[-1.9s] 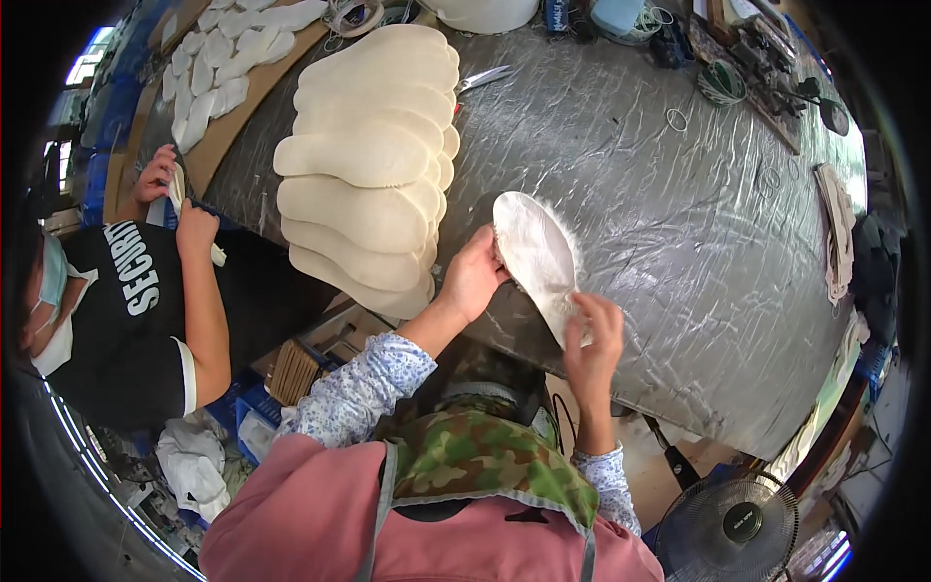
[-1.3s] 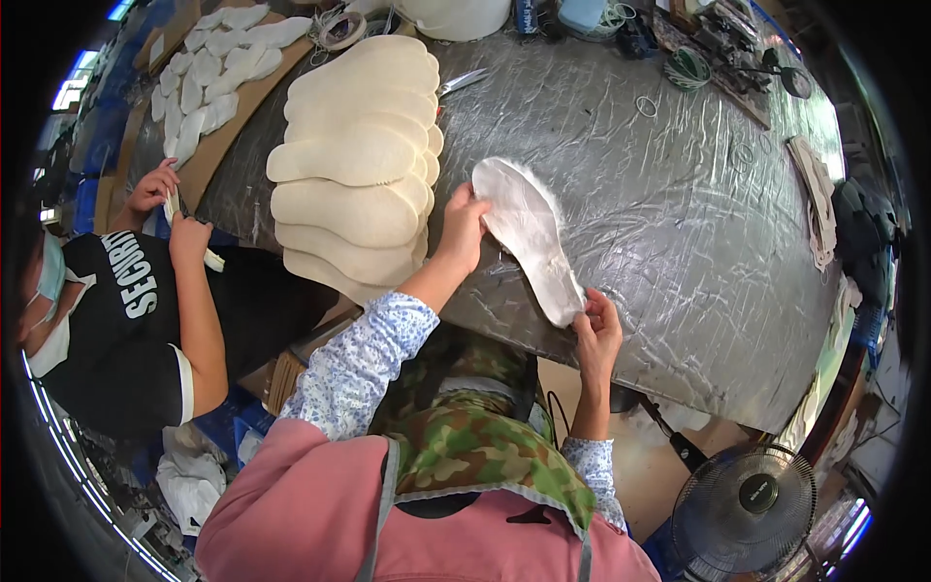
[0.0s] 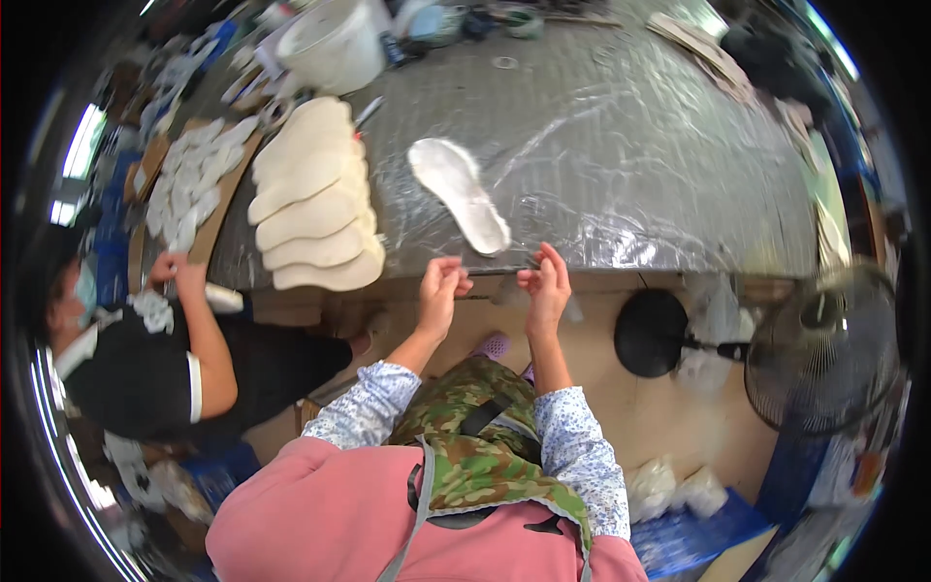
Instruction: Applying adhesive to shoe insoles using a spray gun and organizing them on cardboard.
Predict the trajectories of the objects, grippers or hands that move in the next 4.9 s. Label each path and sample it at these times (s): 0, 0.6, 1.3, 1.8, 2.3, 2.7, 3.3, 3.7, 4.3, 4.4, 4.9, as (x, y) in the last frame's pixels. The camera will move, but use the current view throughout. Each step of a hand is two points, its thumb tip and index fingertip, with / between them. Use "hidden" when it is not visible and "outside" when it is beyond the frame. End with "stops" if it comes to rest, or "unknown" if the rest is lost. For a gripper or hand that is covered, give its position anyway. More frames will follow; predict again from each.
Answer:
left hand: (453, 272)/(459, 264) (651, 450)/(639, 444) (790, 425)/(785, 427) (829, 403)/(827, 405) (850, 368)/(848, 369) (860, 344)/(858, 343) (821, 404)/(820, 400) (763, 498)/(760, 496) (757, 516)/(752, 513) (747, 521)/(742, 519) (743, 512)/(742, 518)
right hand: (544, 260)/(536, 248) (630, 476)/(620, 481) unknown

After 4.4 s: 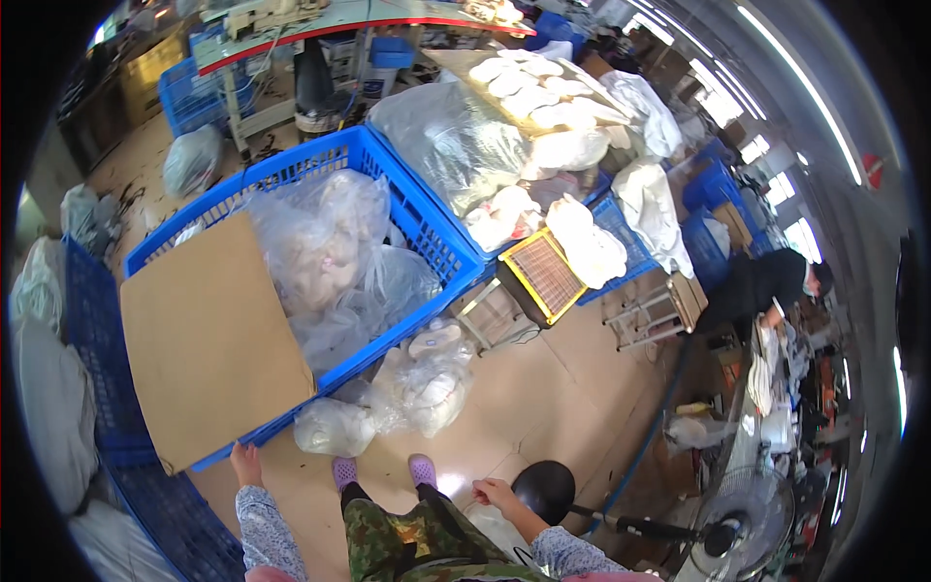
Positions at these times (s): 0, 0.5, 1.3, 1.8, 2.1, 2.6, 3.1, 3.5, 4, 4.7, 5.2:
brown cardboard sheet: (212, 342) (204, 353) (175, 411) outside hidden hidden outside outside outside outside outside
left hand: (229, 436)/(232, 431) (248, 445)/(238, 434) (211, 484)/(212, 473) outside outside outside outside outside outside outside outside
right hand: (471, 482)/(469, 491) (435, 509)/(434, 517) (282, 437)/(274, 418) (265, 525)/(258, 527) outside outside outside outside outside outside outside

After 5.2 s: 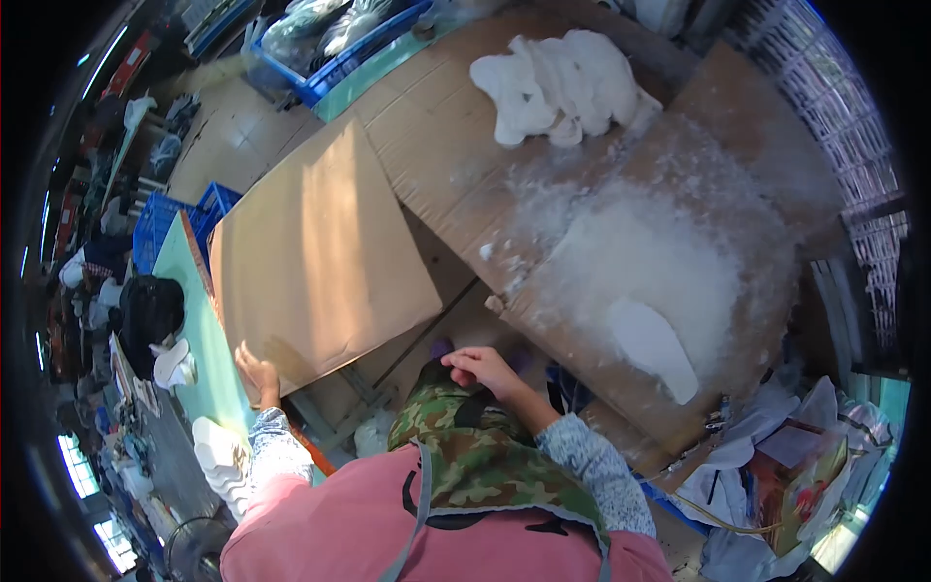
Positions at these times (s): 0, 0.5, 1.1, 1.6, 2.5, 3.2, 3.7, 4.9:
brown cardboard sheet: (320, 259) (369, 232) stops
metal spray gun: (716, 419) (716, 419) (709, 430) (730, 460) (673, 455) (637, 400) (642, 392) (681, 421)
left hand: (258, 359)/(244, 340) (571, 254)/(586, 250) (597, 307)/(601, 293) (584, 300)/(599, 283) (623, 358)/(627, 356) (602, 311)/(612, 293) stops
right hand: (452, 358)/(444, 363) (626, 414)/(628, 409) (680, 449)/(691, 455) (692, 483)/(708, 478) (619, 487)/(614, 487) (604, 434)/(622, 416) (611, 428)/(626, 414) (645, 446)/(655, 440)

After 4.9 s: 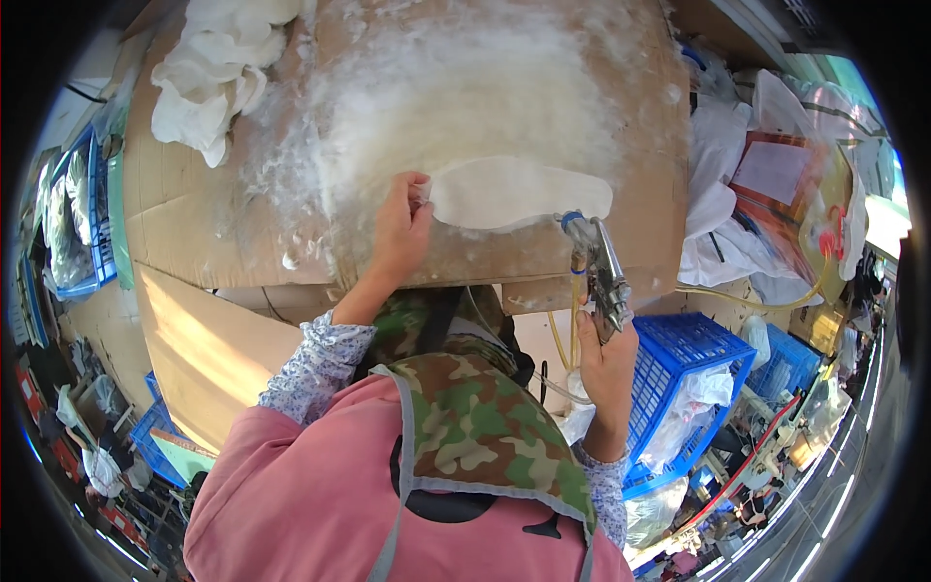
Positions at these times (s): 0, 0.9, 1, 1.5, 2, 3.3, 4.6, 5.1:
metal spray gun: (601, 272) (598, 280) (570, 283) (616, 270) (640, 257) (356, 290) (639, 330) (626, 312)
white fur-lined insole: (518, 194) (515, 193) (516, 192) (519, 191) (271, 255) (173, 413) stops
white fur-lined insole: hidden hidden hidden hidden hidden hidden (461, 136) (478, 149)
left hand: (427, 206)/(423, 182) (421, 205)/(421, 181) (423, 204)/(423, 180) (433, 205)/(434, 178) (240, 279)/(224, 249) (148, 382)/(138, 374) (553, 196)/(559, 186) (424, 119)/(430, 112)
right hand: (583, 316)/(592, 298) (583, 324)/(595, 302) (566, 327)/(576, 301) (602, 318)/(608, 295) (529, 244)/(514, 218) (371, 335)/(366, 301) (607, 366)/(618, 341) (594, 348)/(602, 325)

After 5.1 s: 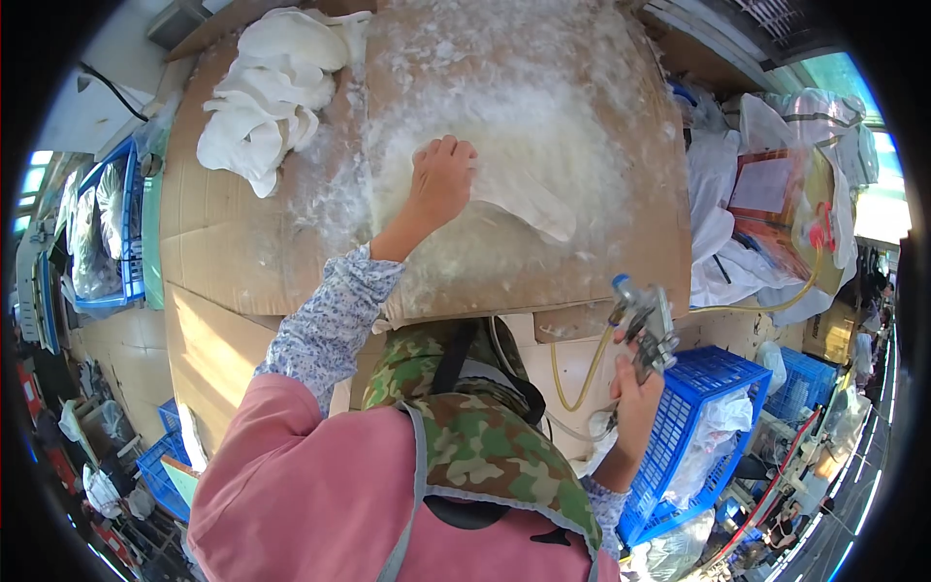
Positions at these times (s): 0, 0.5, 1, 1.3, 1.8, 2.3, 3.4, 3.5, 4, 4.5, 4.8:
metal spray gun: (646, 324) (630, 290) (672, 329) (686, 349) (581, 321) (584, 313) (633, 304) (606, 299) (518, 303) (540, 290) (560, 285)
white fur-lined insole: (509, 192) (490, 186) (536, 177) (616, 170) (521, 210) (524, 215) (502, 215) (498, 217) (507, 217) stops
left hand: (464, 164)/(469, 158) (384, 149)/(382, 136) (536, 145)/(529, 137) (623, 163)/(614, 146) (465, 254)/(455, 234) (462, 256)/(450, 232) (499, 258)/(501, 233) (442, 251)/(433, 229) (431, 248)/(422, 232) stops
right hand: (621, 359)/(626, 340) (617, 325)/(617, 306) (652, 356)/(654, 337) (659, 374)/(664, 355) (577, 365)/(580, 350) (581, 352)/(588, 339) (616, 342)/(615, 331) (595, 345)/(596, 335) (528, 343)/(529, 315) (544, 331)/(547, 307) (560, 324)/(564, 303)

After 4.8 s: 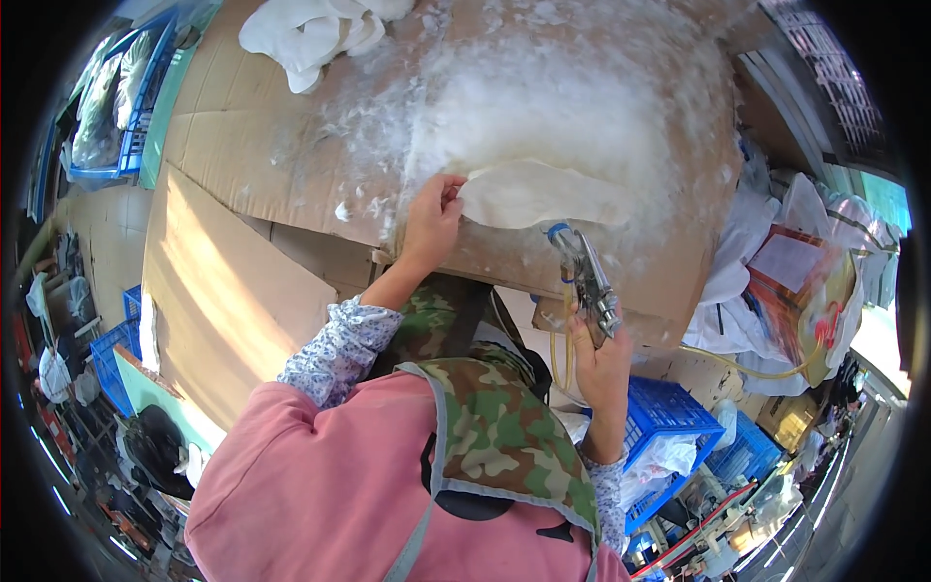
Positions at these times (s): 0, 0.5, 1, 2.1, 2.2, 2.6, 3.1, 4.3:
metal spray gun: (588, 279) (556, 295) (603, 287) (668, 285) (674, 277) (678, 263) (498, 226) (572, 301)
white fur-lined insole: (543, 196) (544, 194) (543, 195) (549, 197) (542, 193) (364, 230) (178, 313) (162, 349)
left hand: (455, 201)/(460, 183) (455, 201)/(459, 182) (454, 201)/(458, 182) (452, 199)/(458, 183) (451, 202)/(458, 186) (305, 229)/(306, 208) (168, 349)/(161, 343) (274, 58)/(274, 37)
right hand: (576, 319)/(585, 299) (557, 333)/(567, 307) (588, 323)/(599, 304) (646, 313)/(652, 303) (653, 308)/(656, 302) (587, 236)/(583, 226) (395, 221)/(397, 214) (553, 337)/(551, 322)

